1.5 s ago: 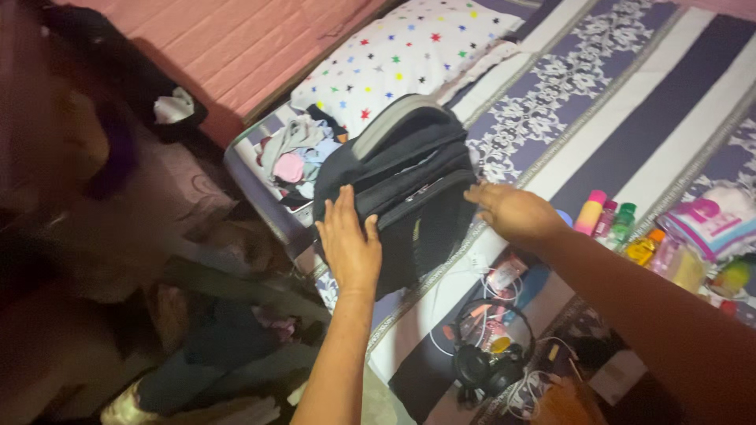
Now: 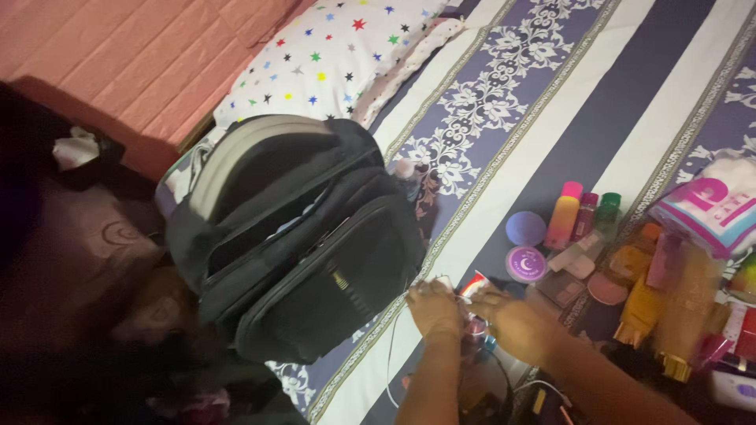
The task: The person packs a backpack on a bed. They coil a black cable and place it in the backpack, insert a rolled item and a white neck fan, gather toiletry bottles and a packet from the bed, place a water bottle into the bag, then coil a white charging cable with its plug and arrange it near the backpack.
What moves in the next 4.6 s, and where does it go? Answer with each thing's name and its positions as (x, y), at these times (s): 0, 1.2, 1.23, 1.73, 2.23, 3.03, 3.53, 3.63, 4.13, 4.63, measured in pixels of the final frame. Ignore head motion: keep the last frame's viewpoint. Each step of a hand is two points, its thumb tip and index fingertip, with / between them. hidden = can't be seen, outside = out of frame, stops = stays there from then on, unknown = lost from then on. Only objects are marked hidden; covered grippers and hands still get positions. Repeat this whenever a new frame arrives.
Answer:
white charging cable with plug: (462, 307) (479, 243) (481, 232) hidden hidden hidden outside outside (528, 414) (499, 395)
left hand: (459, 300)/(433, 286) (493, 280)/(455, 215) (488, 274)/(454, 209) (478, 315)/(474, 284) (479, 399)/(454, 321) unknown
right hand: (487, 330)/(464, 304) (467, 250)/(479, 188) (469, 245)/(483, 180) unknown

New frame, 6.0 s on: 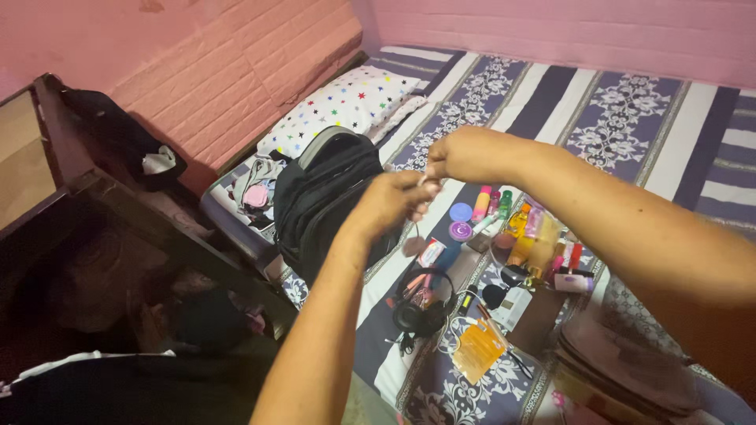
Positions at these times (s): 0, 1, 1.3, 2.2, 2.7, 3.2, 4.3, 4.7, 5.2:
white charging cable with plug: (422, 187) (385, 166) (390, 166) (381, 189) (384, 183) (416, 160) (399, 197) (433, 196) (404, 216)
left hand: (426, 194)/(427, 198) (382, 171)/(380, 176) (387, 173)/(385, 163) (381, 195)/(381, 187) (371, 187)/(373, 182) (403, 193)/(405, 183) (391, 203)/(396, 195) (419, 225)/(425, 218) (400, 208)/(400, 202)
right hand: (433, 173)/(441, 171) (405, 156)/(409, 161) (405, 156)/(407, 158) (408, 187)/(417, 195) (415, 195)/(415, 208) (445, 89)/(432, 98) (412, 157)/(404, 166) (457, 125)/(443, 128) (416, 206)/(410, 219)

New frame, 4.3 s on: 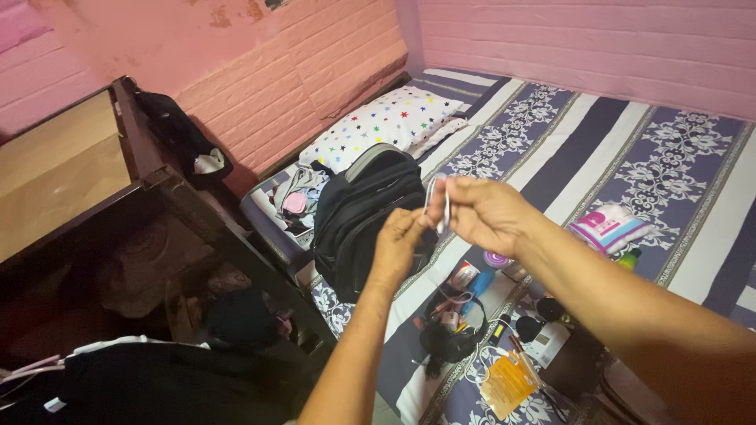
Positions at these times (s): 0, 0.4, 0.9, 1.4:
white charging cable with plug: (435, 215) (468, 217) (437, 234) (450, 233)
left hand: (426, 220)/(431, 213) (452, 243)/(458, 237) (435, 226)/(435, 219) (424, 216)/(429, 208)
right hand: (452, 178)/(443, 186) (497, 151)/(483, 153) (449, 225)/(441, 237) (447, 213)/(440, 226)

